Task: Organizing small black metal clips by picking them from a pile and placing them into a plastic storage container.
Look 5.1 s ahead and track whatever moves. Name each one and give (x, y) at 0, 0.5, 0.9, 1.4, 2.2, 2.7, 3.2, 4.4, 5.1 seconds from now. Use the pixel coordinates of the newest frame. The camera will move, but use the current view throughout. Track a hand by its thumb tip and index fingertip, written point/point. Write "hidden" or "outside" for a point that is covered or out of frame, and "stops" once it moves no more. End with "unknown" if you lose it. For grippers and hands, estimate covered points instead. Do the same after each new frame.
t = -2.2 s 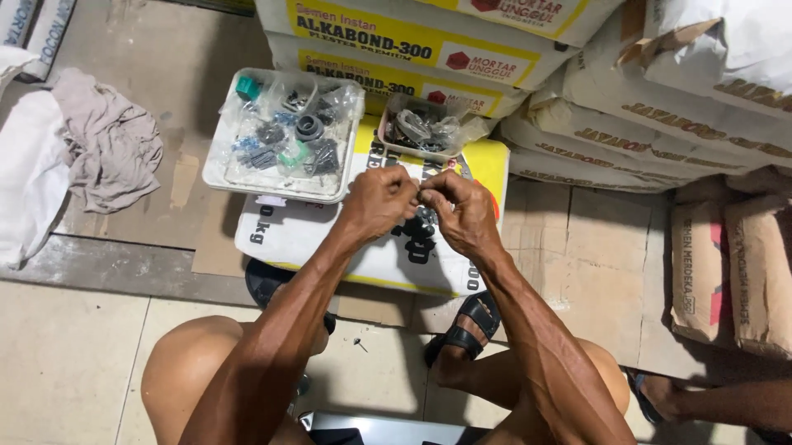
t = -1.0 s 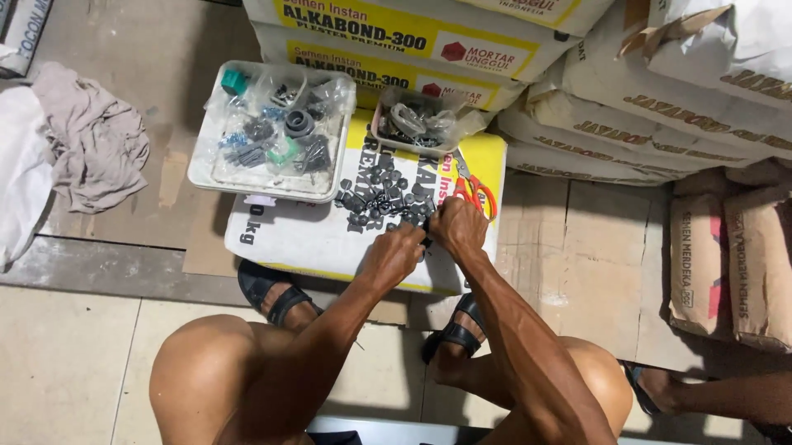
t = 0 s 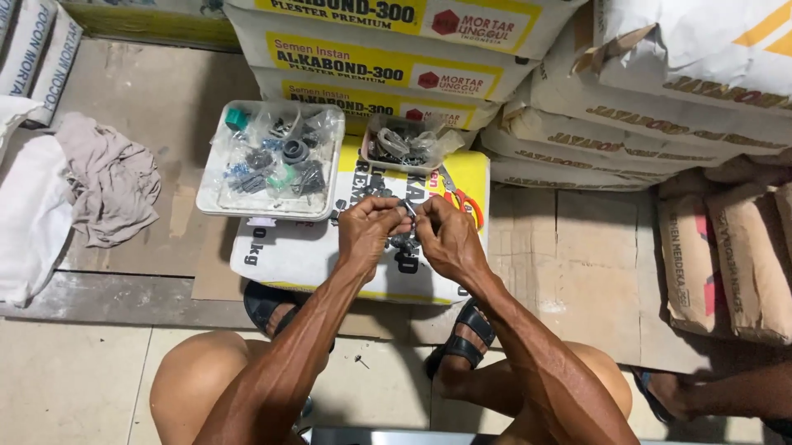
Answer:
small black metal clip: (410, 209) (407, 216) (411, 217) (408, 218) (379, 202) hidden hidden hidden hidden
small black metal clip: hidden hidden hidden hidden hidden hidden hidden (439, 205) (413, 197)
left hand: (403, 211)/(399, 204) (397, 215)/(401, 210) (397, 216)/(406, 213) (400, 221)/(408, 217) (374, 208)/(385, 204) (355, 249)/(351, 249) (367, 255)/(362, 253) (399, 223)/(396, 205) (402, 195)/(404, 188)
right hand: (423, 219)/(419, 221) (421, 227)/(419, 226) (417, 227)/(414, 227) (417, 223)/(415, 224) (383, 206)/(385, 198) (361, 220)/(364, 215) (438, 237)/(441, 236) (445, 213)/(440, 218) (426, 208)/(422, 210)

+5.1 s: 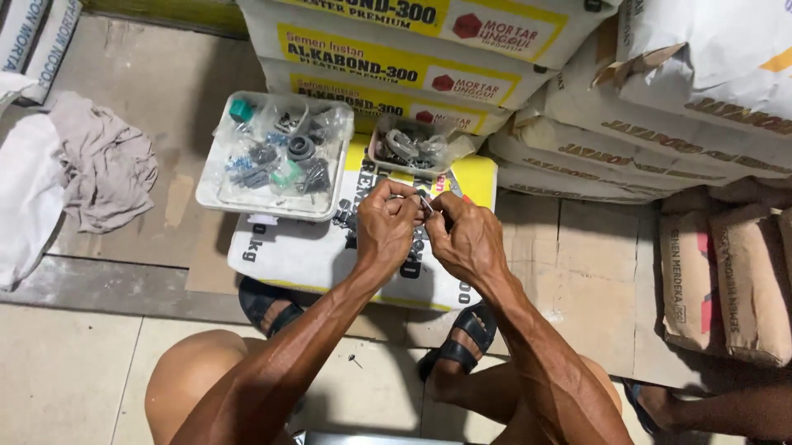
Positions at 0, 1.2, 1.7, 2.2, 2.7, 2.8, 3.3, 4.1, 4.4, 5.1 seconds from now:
small black metal clip: (424, 204) (433, 195) (424, 189) (390, 196) hidden hidden hidden hidden hidden hidden
small black metal clip: hidden hidden hidden hidden hidden hidden hidden (451, 238) (440, 251) (419, 214)
left hand: (413, 201)/(416, 194) (422, 202)/(432, 202) (406, 184)/(414, 178) (379, 194)/(387, 196) (362, 202)/(346, 208) (356, 205)/(348, 211) (403, 264)/(411, 259) (404, 256)/(409, 258) (410, 242)/(416, 240) (412, 210)/(410, 208)
right hand: (438, 216)/(433, 218) (445, 205)/(433, 214) (423, 200)/(423, 173) (386, 198)/(393, 188) (352, 223)/(356, 212) (363, 218)/(365, 210) (452, 242)/(448, 235) (456, 242)/(454, 236) (441, 248)/(440, 249) (426, 216)/(418, 207)

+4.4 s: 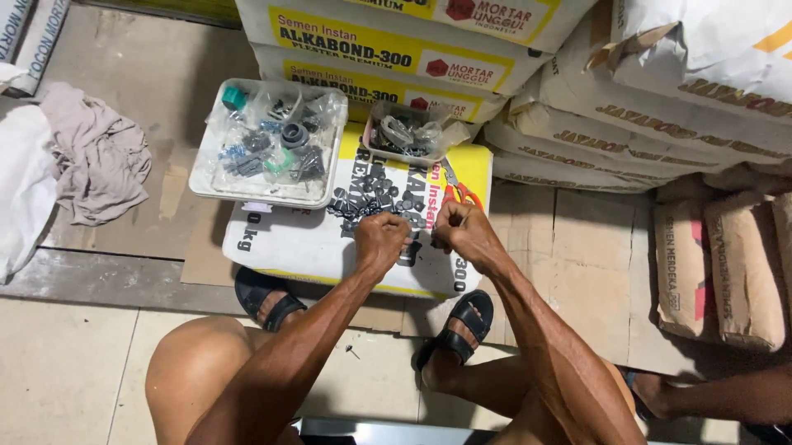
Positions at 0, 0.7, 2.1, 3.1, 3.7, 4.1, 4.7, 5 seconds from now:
small black metal clip: (434, 235) (414, 197) (399, 189) (414, 178) hidden hidden hidden hidden
left hand: (405, 227)/(411, 225) (406, 194)/(405, 192) (388, 182)/(387, 176) (400, 172)/(411, 170) (354, 185)/(353, 191) (356, 206)/(350, 209) (388, 210)/(396, 190) (400, 208)/(407, 217)
right hand: (436, 232)/(435, 233) (420, 198)/(412, 189) (414, 197)/(404, 190) (420, 183)/(416, 154) (367, 210)/(365, 207) (394, 194)/(390, 192) (419, 211)/(415, 202) (430, 192)/(418, 182)

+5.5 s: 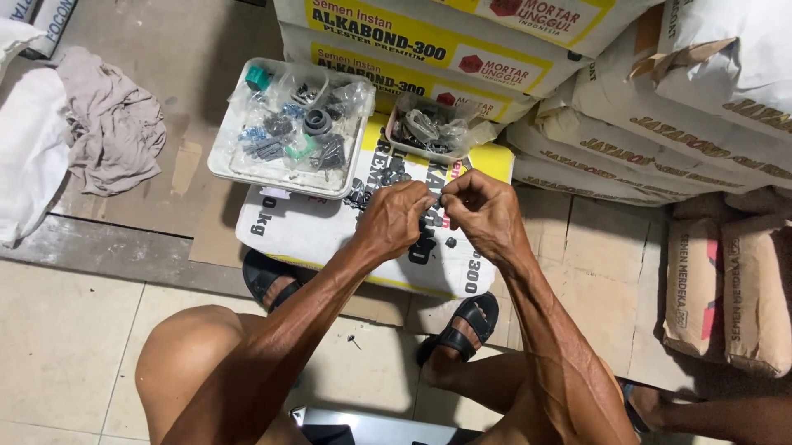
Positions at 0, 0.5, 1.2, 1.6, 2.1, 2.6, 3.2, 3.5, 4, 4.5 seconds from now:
small black metal clip: (437, 198) (447, 194) (453, 205) (445, 211) hidden hidden hidden hidden hidden hidden
small black metal clip: hidden hidden hidden hidden hidden hidden (417, 216) (452, 197) (462, 201) (442, 197)
left hand: (423, 194)/(424, 211) (447, 181)/(425, 183) (445, 204)/(441, 204) (440, 202)/(437, 199) (402, 204)/(404, 209) (373, 217)/(372, 218) (387, 214)/(386, 216) (428, 208)/(433, 213) (439, 201)/(436, 210) (435, 205)/(444, 198)
right hand: (446, 200)/(442, 193) (452, 202)/(454, 193) (450, 211)/(457, 205) (459, 221)/(461, 222) (490, 218)/(493, 218) (440, 226)/(447, 219) (415, 223)/(422, 218) (460, 208)/(454, 200) (464, 205)/(463, 202) (451, 203)/(451, 204)

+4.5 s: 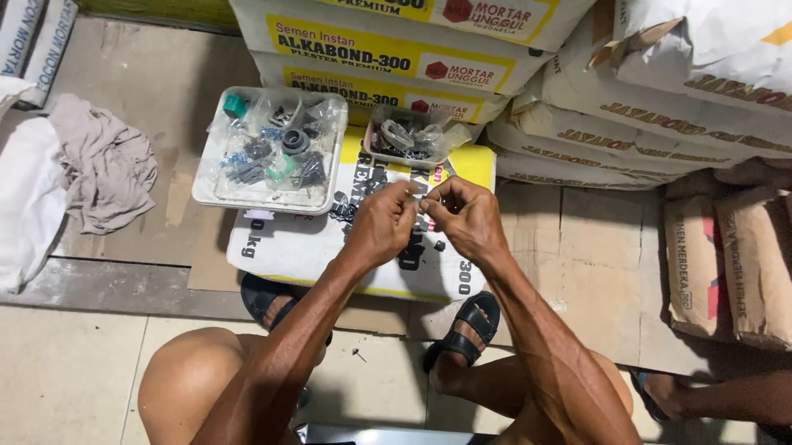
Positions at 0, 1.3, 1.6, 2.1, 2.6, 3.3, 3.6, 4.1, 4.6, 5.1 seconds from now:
small black metal clip: hidden hidden (422, 208) (418, 205) (425, 203) (438, 194) (442, 200) hidden hidden hidden
left hand: (413, 207)/(422, 199) (384, 217)/(385, 211) (393, 210)/(392, 213) (419, 187)/(415, 193) (423, 188)/(417, 196) (442, 191)/(433, 191) (438, 196)/(432, 190) (395, 176)/(395, 180) (372, 224)/(370, 225) (375, 218)/(377, 217)
right hand: (428, 203)/(427, 204) (423, 223)/(425, 215) (429, 215)/(430, 207) (419, 208)/(421, 202) (431, 207)/(433, 204) (435, 192)/(444, 186) (436, 210)/(442, 198) (480, 206)/(479, 206) (423, 224)/(427, 220) (430, 217)/(433, 214)

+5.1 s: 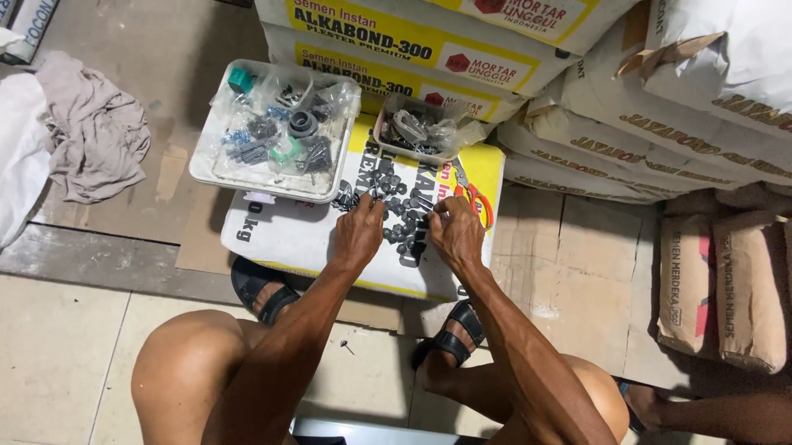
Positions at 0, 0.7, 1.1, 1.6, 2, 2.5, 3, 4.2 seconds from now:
small black metal clip: (432, 211) (425, 202) (445, 205) (447, 212) (443, 194) hidden hidden hidden
left hand: (377, 215)/(379, 213) (427, 193)/(423, 198) (431, 202)/(436, 205) (431, 210)/(432, 219) (441, 193)/(435, 183) (407, 191)/(409, 196) (376, 213)/(376, 211) (423, 193)/(420, 193)
right hand: (434, 217)/(437, 214) (426, 207)/(430, 197) (451, 209)/(459, 201) (449, 219)/(450, 209) (447, 194)/(454, 193) (439, 237)/(448, 235) (436, 223)/(431, 225) (425, 210)/(430, 199)

